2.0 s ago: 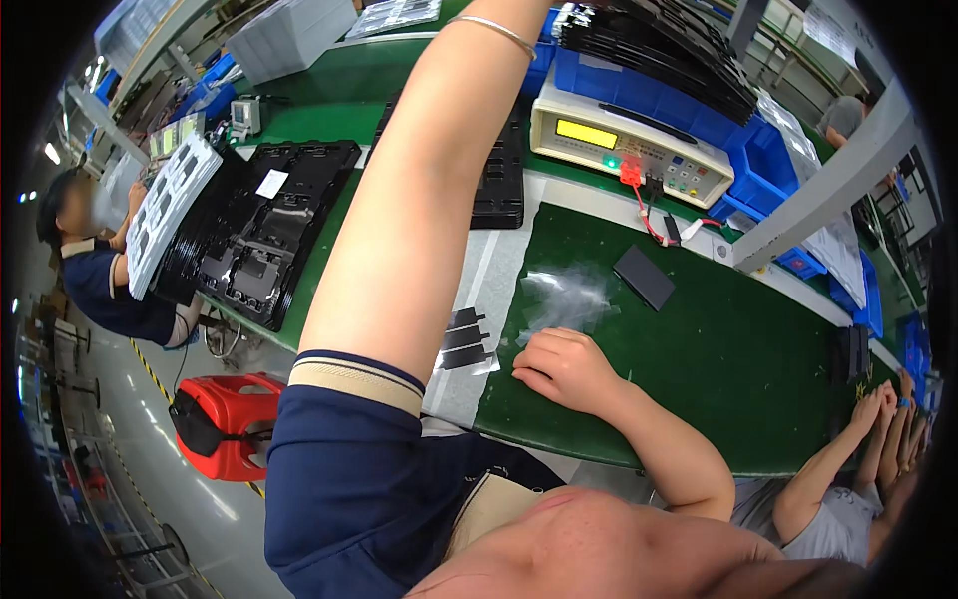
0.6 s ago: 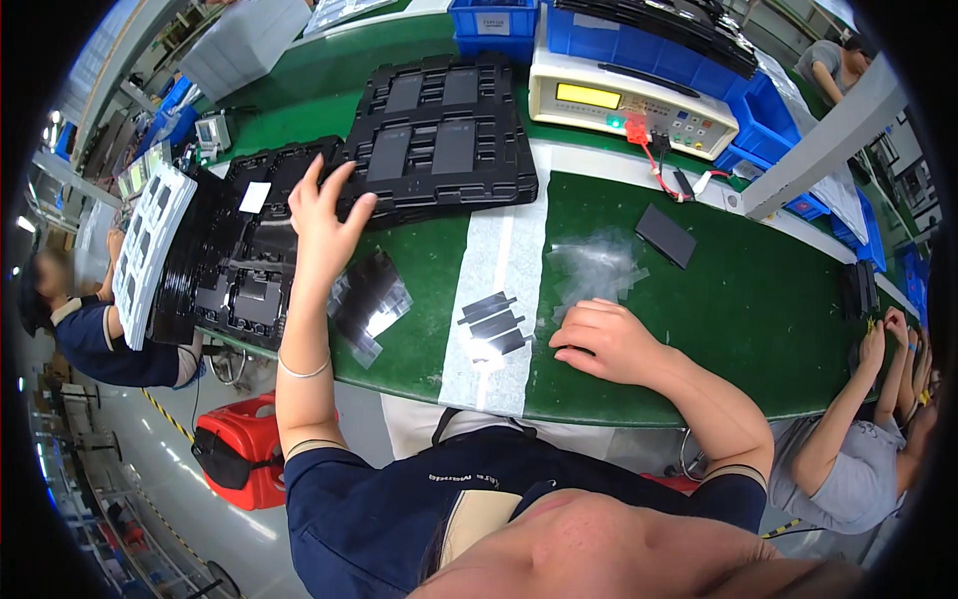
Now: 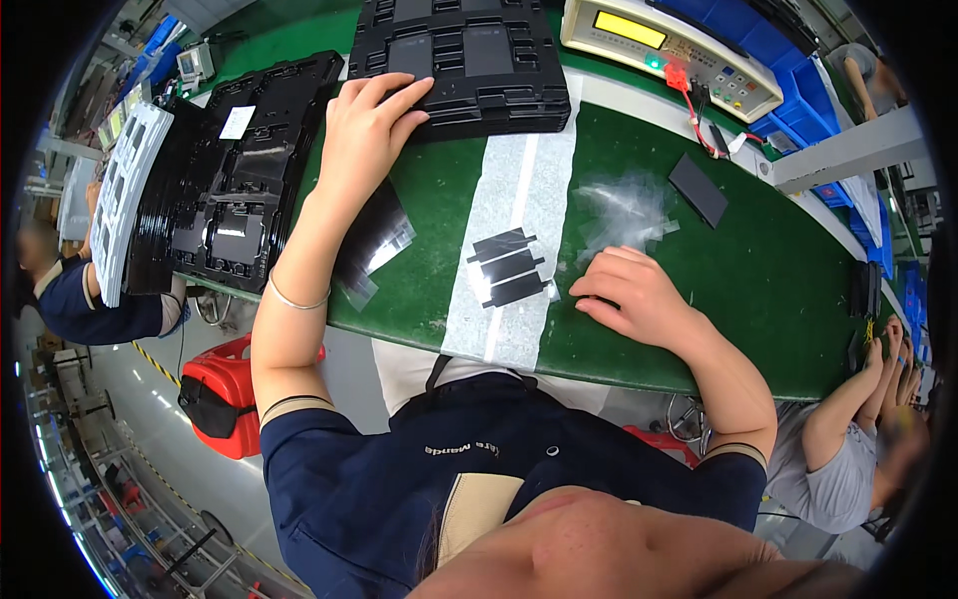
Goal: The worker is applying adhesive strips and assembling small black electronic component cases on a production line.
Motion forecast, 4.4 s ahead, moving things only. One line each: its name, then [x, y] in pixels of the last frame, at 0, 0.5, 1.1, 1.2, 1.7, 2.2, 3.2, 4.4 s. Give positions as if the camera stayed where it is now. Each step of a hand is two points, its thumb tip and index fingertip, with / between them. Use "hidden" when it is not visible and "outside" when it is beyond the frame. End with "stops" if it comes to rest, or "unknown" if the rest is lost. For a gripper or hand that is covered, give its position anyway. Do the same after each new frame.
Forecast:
sheet of black adhesive strips: [509, 268] [509, 268] [510, 272] [510, 271] [515, 270] [520, 236] [494, 237] [494, 237]
flat black rectangular battery: [486, 49] [486, 49] [486, 49] [486, 49] [486, 49] [486, 49] [492, 57] [554, 278]
left hand: [419, 112]/[429, 81] [404, 120]/[425, 89] [481, 270]/[533, 233] [477, 280]/[538, 243] [486, 282]/[529, 242] [528, 232]/[544, 202] [486, 36]/[487, 33] [541, 257]/[532, 281]
right hand: [585, 305]/[584, 293] [582, 304]/[585, 290] [586, 294]/[589, 285] [588, 292]/[591, 283] [585, 274]/[583, 258] [561, 258]/[553, 247] [605, 223]/[624, 214] [579, 248]/[579, 247]

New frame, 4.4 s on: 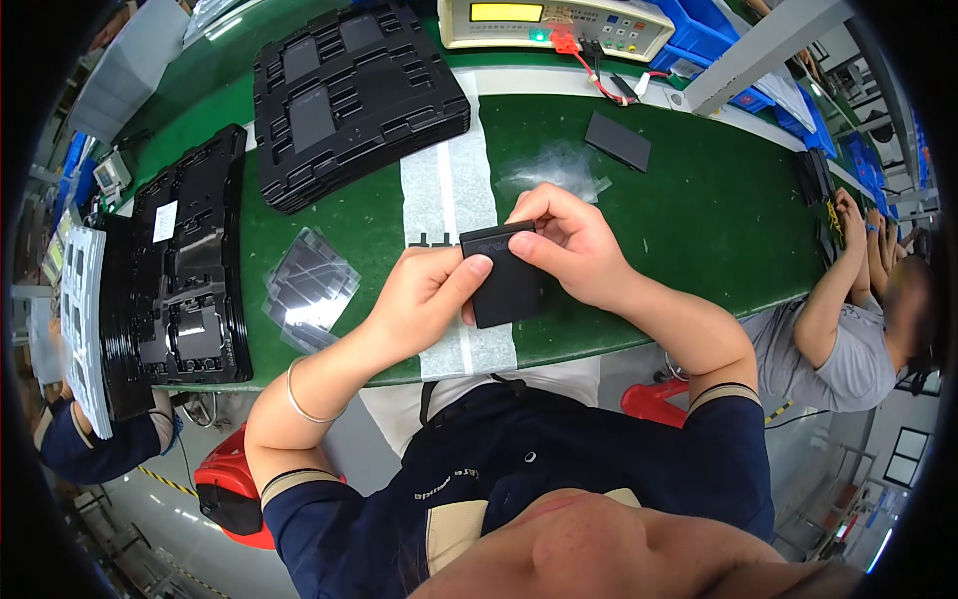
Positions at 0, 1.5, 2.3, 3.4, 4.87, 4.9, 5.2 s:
sheet of black adhesive strips: [434, 247] [434, 247] [434, 247] [434, 247] [450, 273] stops
flat black rectangular battery: [501, 274] [515, 284] [511, 272] [500, 260] [533, 266] stops
left hand: [483, 258]/[484, 284] [515, 293]/[500, 312] [506, 281]/[525, 274] [498, 266]/[514, 269] [449, 359]/[456, 299] [452, 361]/[457, 301] [458, 364]/[459, 310]
right hand: [516, 236]/[517, 236] [508, 245]/[516, 247] [527, 256]/[523, 219] [521, 246]/[520, 198] [578, 290]/[553, 254] stops

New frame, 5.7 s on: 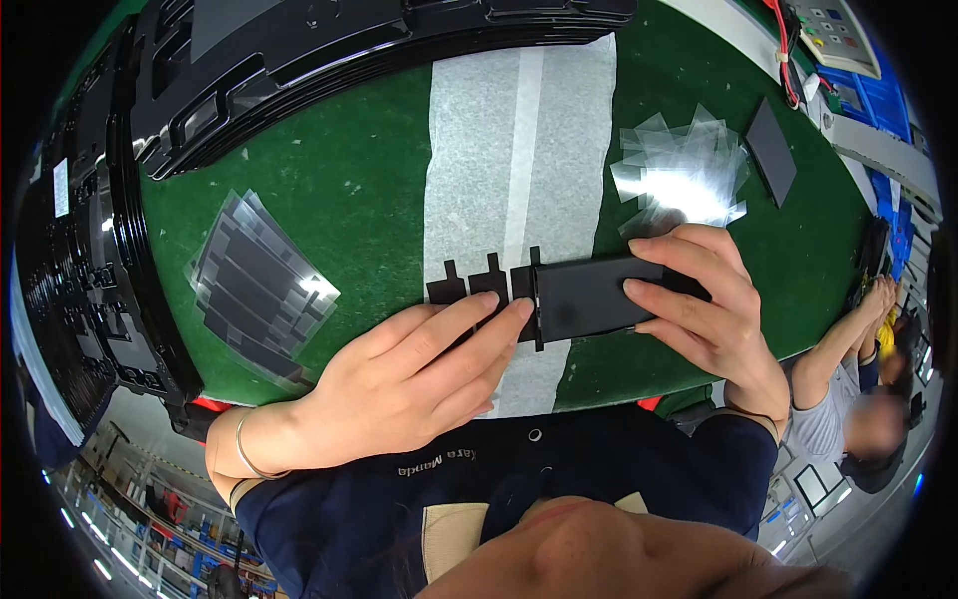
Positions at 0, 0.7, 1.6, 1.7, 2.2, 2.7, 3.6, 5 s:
sheet of black adhesive strips: [488, 292] [485, 295] [487, 292] [488, 292] [488, 293] [559, 296] [554, 406] [554, 406]
flat black rectangular battery: [597, 297] [594, 299] [593, 296] [594, 296] [593, 297] [586, 362] [467, 440] [567, 429]
left hand: [476, 399]/[497, 340] [477, 400]/[497, 342] [481, 395]/[496, 340] [479, 395]/[497, 339] [482, 392]/[501, 344] [495, 409]/[494, 366] [465, 436]/[454, 433] [557, 469]/[510, 450]
right hand: [649, 330]/[635, 284] [649, 332]/[635, 286] [650, 332]/[635, 282] [649, 332]/[636, 284] [646, 329]/[630, 299] [599, 400]/[595, 405] [590, 295]/[624, 315] [556, 435]/[585, 423]

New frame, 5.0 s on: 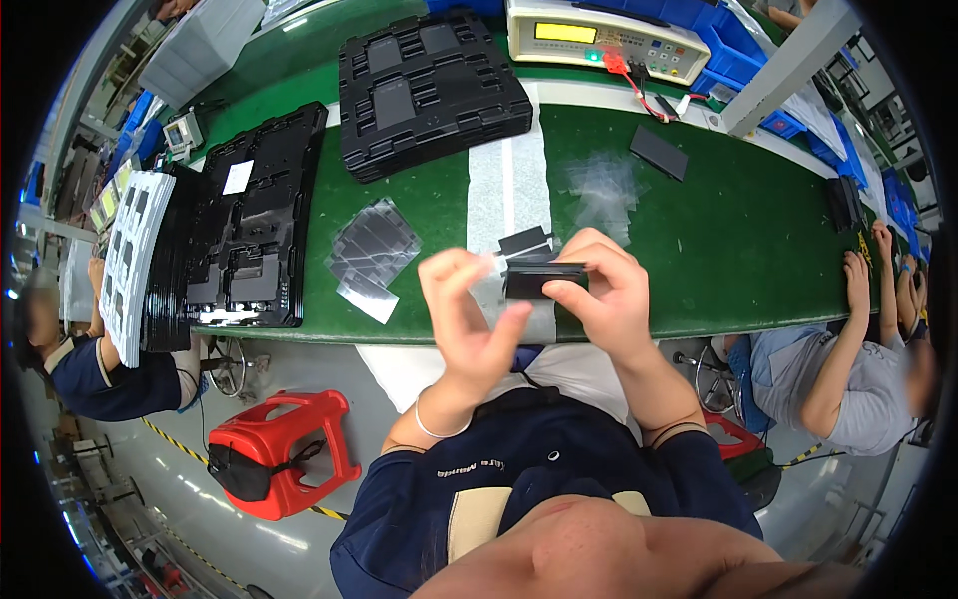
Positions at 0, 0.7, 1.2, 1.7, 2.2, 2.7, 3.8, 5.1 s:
sheet of black adhesive strips: [527, 247] [527, 247] [527, 247] [527, 247] [527, 247] [527, 247] [527, 247] [514, 316]
flat black rectangular battery: [543, 280] [518, 296] [527, 291] [522, 295] [518, 304] [522, 307] [506, 291] [455, 78]
left hand: [542, 305]/[497, 243] [527, 305]/[520, 271] [529, 304]/[535, 275] [523, 309]/[543, 300] [513, 312]/[536, 318] [519, 319]/[539, 320] [503, 294]/[526, 296] [453, 94]/[452, 79]
right hand: [540, 293]/[551, 268] [534, 294]/[549, 265] [544, 288]/[549, 274] [537, 287]/[532, 259] [531, 302]/[518, 258] [546, 275]/[542, 273] [536, 253]/[535, 259] [552, 347]/[529, 330]

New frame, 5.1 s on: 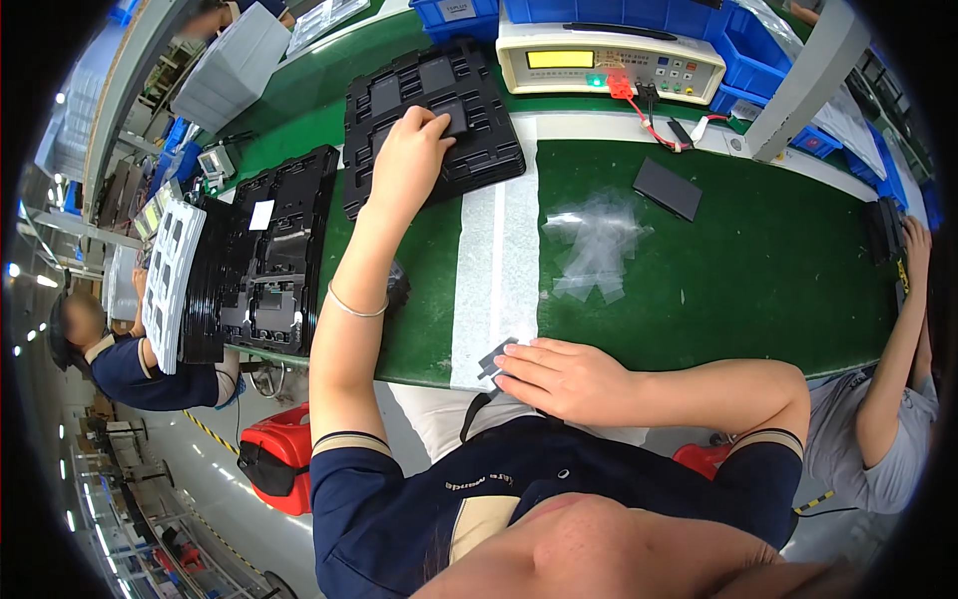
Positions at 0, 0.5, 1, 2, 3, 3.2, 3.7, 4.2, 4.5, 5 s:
sheet of black adhesive strips: [500, 364] [528, 293] [520, 319] [491, 311] stops
flat black rectangular battery: [380, 141] [380, 141] [380, 141] [380, 141] [379, 142] [472, 227] [532, 295] stops
left hand: [448, 136]/[446, 120] [524, 287]/[541, 263] [528, 323]/[530, 315] [453, 127]/[459, 107] [366, 120]/[357, 110] [451, 196]/[432, 162] [521, 297]/[528, 330] [530, 301]/[546, 320] [530, 300]/[558, 314] [527, 303]/[555, 314]
right hand: [536, 396]/[513, 379] [555, 297]/[539, 296] [543, 313]/[554, 310] [582, 269]/[579, 244] [575, 271]/[571, 252] [544, 259]/[545, 235] [565, 239]/[557, 264] [570, 253]/[562, 251] [562, 271]/[554, 235] [560, 280]/[556, 239]

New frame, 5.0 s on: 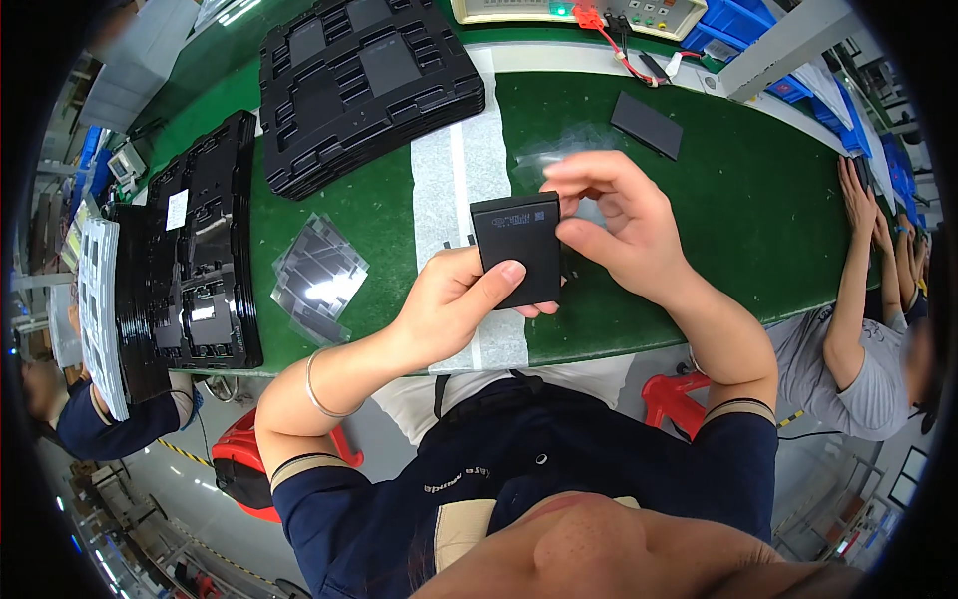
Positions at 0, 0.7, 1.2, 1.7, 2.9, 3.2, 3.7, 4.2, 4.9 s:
sheet of black adhesive strips: [458, 244] [458, 244] [472, 276] [469, 277] [470, 278] [472, 278] [467, 273] [489, 241] [481, 316]
flat black rectangular battery: [518, 250] [514, 290] [561, 278] [560, 296] [565, 302] [563, 296] [559, 286] [531, 301] [496, 349]
left hand: [514, 266]/[544, 273] [486, 315]/[486, 246] [465, 355]/[473, 301] [466, 344]/[471, 313] [468, 348]/[474, 312] [471, 358]/[475, 306] [461, 341]/[470, 314] [458, 341]/[423, 299] [490, 353]/[492, 326]
right hand: [556, 235]/[547, 185] [564, 327]/[521, 269] [595, 293]/[568, 251] [589, 299]/[557, 254] [591, 301]/[562, 257] unknown

